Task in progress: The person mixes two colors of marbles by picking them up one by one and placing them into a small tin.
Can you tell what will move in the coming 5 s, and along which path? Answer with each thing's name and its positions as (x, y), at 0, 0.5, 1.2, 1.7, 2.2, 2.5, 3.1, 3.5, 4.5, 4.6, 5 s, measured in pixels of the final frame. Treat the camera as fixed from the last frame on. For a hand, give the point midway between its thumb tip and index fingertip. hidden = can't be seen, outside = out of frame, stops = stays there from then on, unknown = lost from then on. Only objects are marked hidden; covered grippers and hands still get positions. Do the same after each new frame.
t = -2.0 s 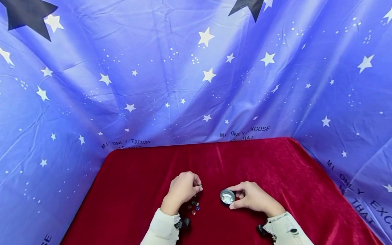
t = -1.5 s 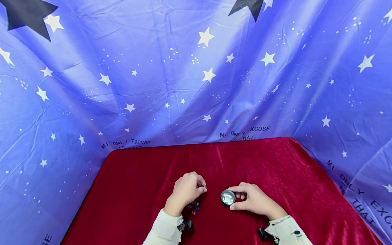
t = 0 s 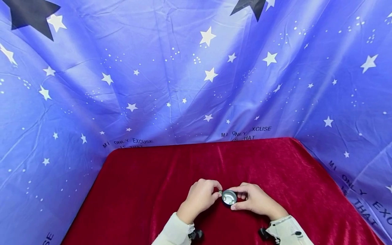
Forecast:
green glass marble: (220, 192) (222, 193) (224, 195) (225, 195) (225, 197) (225, 197) (231, 200) (231, 200) (231, 200) (231, 200) hidden
left hand: (226, 193) (228, 195) (230, 197) (231, 198) (231, 199) (231, 199) (232, 199) (227, 194) (206, 188) (205, 190) (203, 194)

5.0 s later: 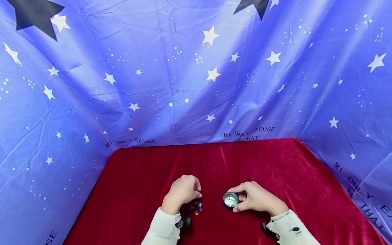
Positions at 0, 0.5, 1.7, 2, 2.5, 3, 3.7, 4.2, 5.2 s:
small glass marble: (198, 195) (198, 195) (198, 195) (199, 195) (199, 193) (201, 190) (203, 188) (206, 188) (213, 188)
left hand: (204, 195) (202, 198) (201, 197) (201, 197) (203, 195) (204, 193) (207, 192) (210, 192) (217, 191)

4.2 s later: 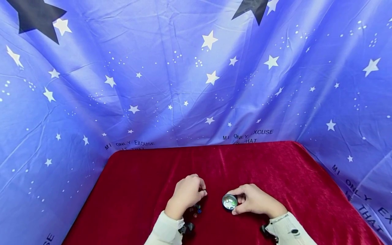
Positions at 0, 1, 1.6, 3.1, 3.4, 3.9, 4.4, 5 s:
small glass marble: (205, 191) (212, 190) (217, 193) (223, 198) stops
left hand: (209, 194) (216, 193) (222, 196) (228, 200) stops

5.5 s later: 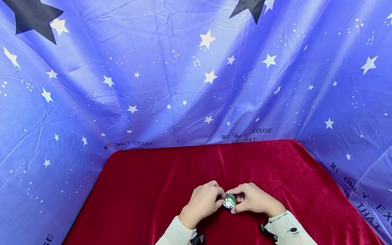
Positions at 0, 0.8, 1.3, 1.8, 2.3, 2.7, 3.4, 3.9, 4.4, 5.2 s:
small glass marble: hidden hidden hidden (194, 204) (194, 204) (194, 203) (194, 203) (195, 202) (197, 198) (204, 195)
left hand: (228, 201) (222, 197) (211, 196) (200, 196) (199, 203) (199, 206) (198, 207) (199, 205) (202, 201) (208, 197)

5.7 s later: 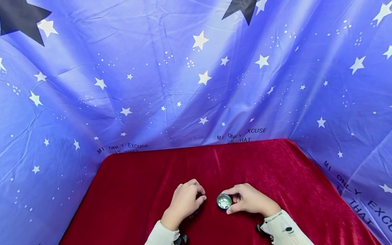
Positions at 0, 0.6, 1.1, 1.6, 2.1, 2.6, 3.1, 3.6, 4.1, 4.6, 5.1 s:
small glass marble: (205, 195) (212, 197) (215, 198) (217, 198) (218, 200) (218, 199) (220, 202) hidden hidden hidden hidden
left hand: (209, 198) (217, 199) (220, 200) (222, 200) (224, 201) (224, 201) (224, 200) (223, 201) (219, 200) (207, 197) (201, 203)

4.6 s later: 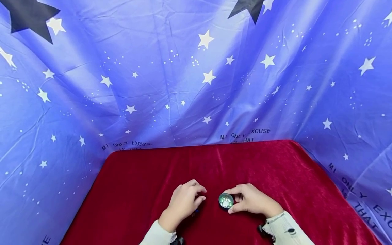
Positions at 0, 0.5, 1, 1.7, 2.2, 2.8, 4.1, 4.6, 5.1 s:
small glass marble: hidden (197, 207) (197, 207) (197, 207) (197, 207) (195, 204) (200, 199) (208, 191) (213, 190)
left hand: (210, 196) (204, 202) (203, 207) (203, 209) (203, 209) (199, 206) (205, 201) (213, 193) (219, 192)

